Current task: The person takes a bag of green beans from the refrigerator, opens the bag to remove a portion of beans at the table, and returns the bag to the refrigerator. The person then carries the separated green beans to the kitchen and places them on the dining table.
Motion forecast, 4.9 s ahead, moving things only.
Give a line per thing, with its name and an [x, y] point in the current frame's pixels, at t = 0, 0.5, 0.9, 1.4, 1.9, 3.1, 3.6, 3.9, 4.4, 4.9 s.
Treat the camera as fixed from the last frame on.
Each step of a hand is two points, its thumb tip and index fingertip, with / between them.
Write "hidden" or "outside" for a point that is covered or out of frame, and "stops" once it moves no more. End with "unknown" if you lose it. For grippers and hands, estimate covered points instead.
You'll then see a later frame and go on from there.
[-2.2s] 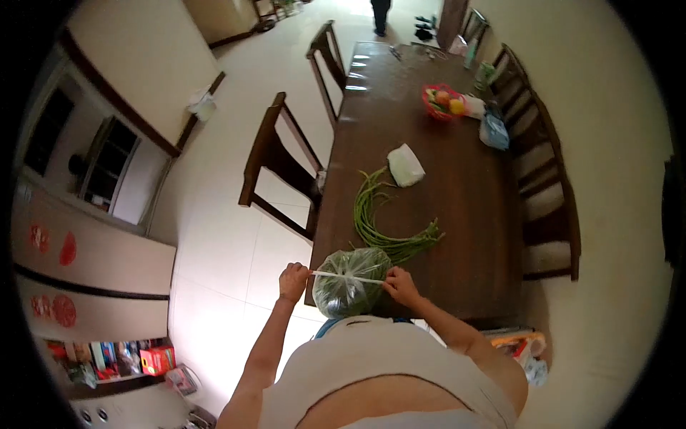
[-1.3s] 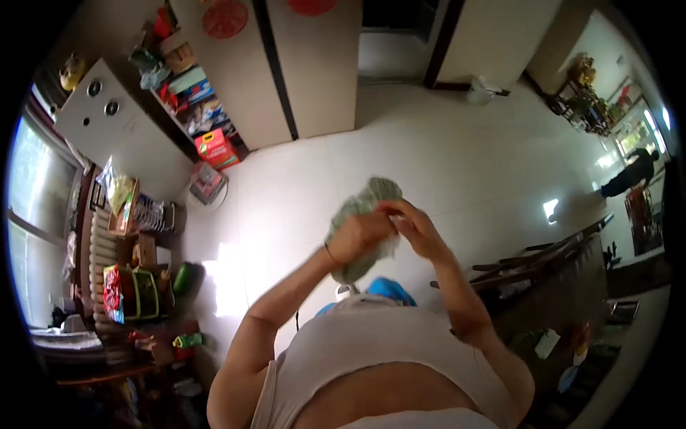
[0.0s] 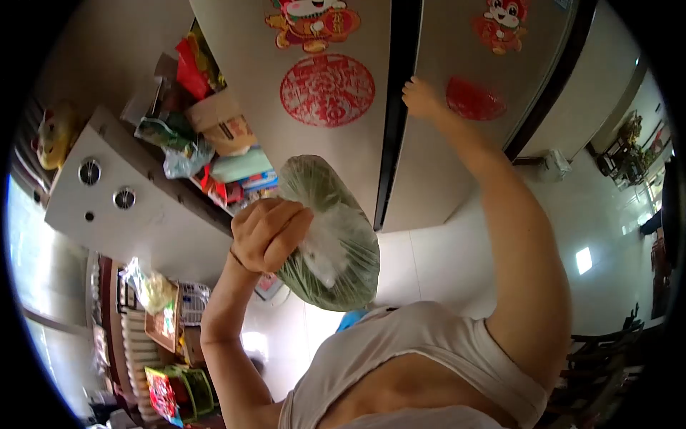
clear plastic bag of green beans: [327, 236] [324, 155] [367, 146] [410, 176] [422, 151] [402, 135] [402, 134] [403, 132] [403, 132] hidden
right refrigerator door with red decorations: [472, 113] [464, 142] [505, 196] [514, 210] [514, 210] [514, 210] [514, 210] [514, 210] [507, 195] [461, 130]
left hand: [303, 218]/[307, 210] [318, 133]/[326, 127] [360, 142]/[370, 134] [398, 149]/[405, 144] [410, 144]/[418, 140] [401, 139]/[390, 130] [401, 176]/[396, 165] [389, 200]/[389, 185] [383, 239]/[390, 238] [441, 319]/[442, 321]
right hand: [409, 106]/[413, 96] [417, 137]/[424, 129] [491, 217]/[487, 215] [427, 211]/[412, 206] [438, 170]/[427, 168] [416, 139]/[417, 144] [413, 137]/[405, 139] [406, 212]/[403, 216] [493, 240]/[486, 232] [474, 335]/[465, 331]

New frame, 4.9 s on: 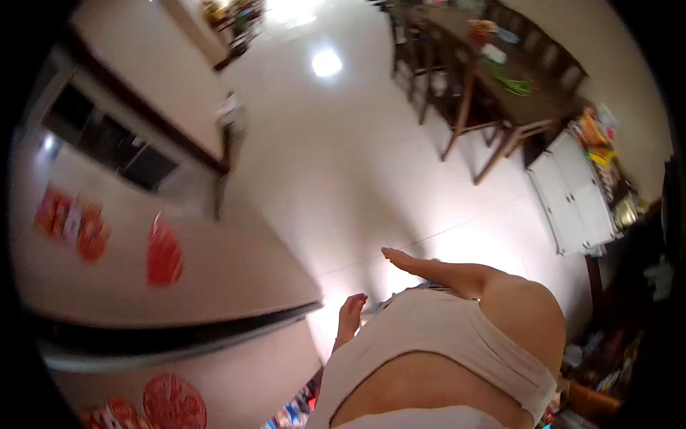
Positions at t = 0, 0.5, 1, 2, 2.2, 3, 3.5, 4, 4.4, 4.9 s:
bunch of loose long green beans: [512, 85] [512, 85] [512, 85] [518, 90] [517, 73] [529, 64] [504, 128] [389, 82] [268, 113] [186, 141]
thin red string: hidden [534, 87] [534, 87] [535, 87] [539, 86] [535, 76] [493, 90] [379, 77] [308, 102] [220, 130]
left hand: [362, 300]/[364, 295] [418, 229]/[417, 234] [505, 115]/[503, 117] [525, 95]/[520, 91] [524, 75]/[519, 74] [530, 46]/[529, 49] [497, 116]/[503, 123] [400, 82]/[395, 83] [272, 107]/[273, 110] [179, 142]/[182, 142]
right hand: [381, 248]/[380, 250] [518, 187]/[509, 192] [539, 147]/[536, 147] [538, 88]/[537, 87] [541, 85]/[540, 86] [537, 74]/[537, 74] [497, 87]/[497, 87] [383, 71]/[383, 73] [313, 93]/[317, 93] [280, 97]/[282, 98]

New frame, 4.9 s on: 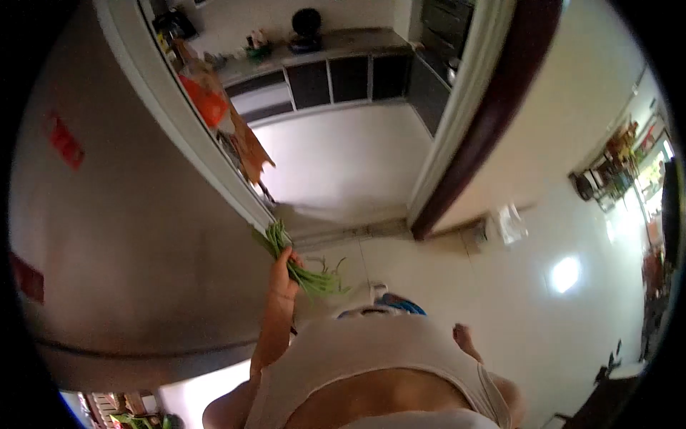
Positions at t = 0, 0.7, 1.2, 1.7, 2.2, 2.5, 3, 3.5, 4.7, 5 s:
bunch of loose long green beans: [292, 263] [269, 78] [229, 51] [197, 67] [157, 91] [138, 113] [111, 147] [108, 160] [103, 176] [101, 160]
thin red string: [366, 274] [326, 96] [271, 70] [205, 88] [158, 107] [137, 118] [110, 148] [89, 172] hidden hidden
left hand: [291, 244]/[292, 251] [271, 74]/[273, 77] [224, 52]/[226, 53] [194, 70]/[195, 70] [157, 97]/[158, 97] [143, 116]/[143, 118] [113, 148]/[114, 151] [108, 157]/[109, 161] [105, 170]/[106, 172] [107, 159]/[106, 161]
right hand: [460, 324]/[457, 328] [344, 97]/[345, 99] [275, 67]/[275, 67] [264, 82]/[266, 82] [227, 107]/[229, 106] [139, 124]/[139, 125] [111, 153]/[112, 153] [94, 192]/[95, 193] [96, 168]/[100, 176] [103, 157]/[102, 161]

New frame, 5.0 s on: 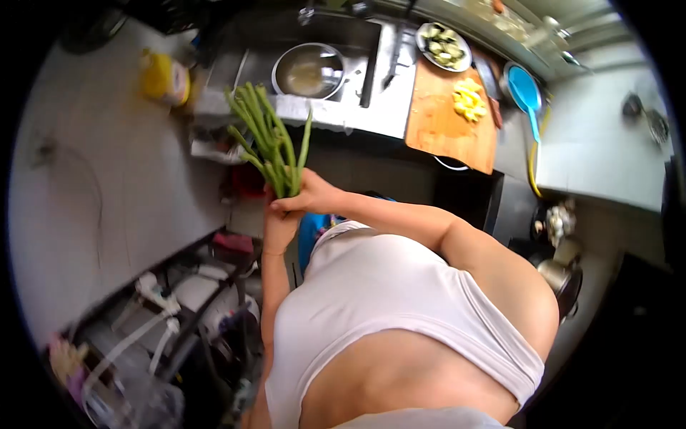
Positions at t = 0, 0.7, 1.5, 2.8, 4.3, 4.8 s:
bunch of loose long green beans: [281, 172] [311, 348] outside [179, 421] [94, 385] [77, 375]
left hand: [302, 198]/[295, 188] [332, 381]/[323, 381] outside outside/[178, 428] [156, 403]/[159, 403] [129, 395]/[130, 395]
right hand: [275, 208]/[269, 188] [329, 406]/[288, 386] outside outside [94, 393]/[95, 393] [77, 383]/[77, 382]

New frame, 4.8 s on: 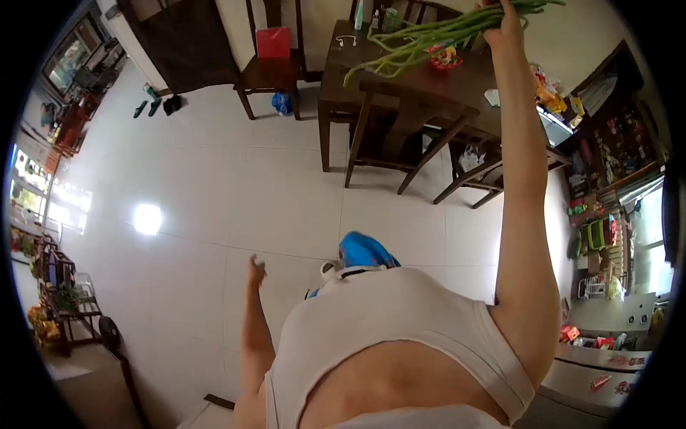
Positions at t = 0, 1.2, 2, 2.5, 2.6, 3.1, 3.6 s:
bunch of loose long green beans: [477, 24] [383, 66] [389, 84] stops
dark wooden dining chair: [402, 134] [402, 134] [402, 134] [402, 134] [420, 132] [422, 152] [417, 222]
left hand: [265, 265]/[256, 258] [231, 102]/[231, 107] outside [282, 41]/[284, 42] [287, 65]/[291, 68] [304, 103]/[308, 106] [311, 112]/[315, 114]
right hand: [501, 2]/outside [383, 49]/[383, 60] [331, 59]/[336, 74] [386, 94]/[384, 107] [402, 83]/[397, 89] [444, 104]/[439, 109] [451, 218]/[438, 225]

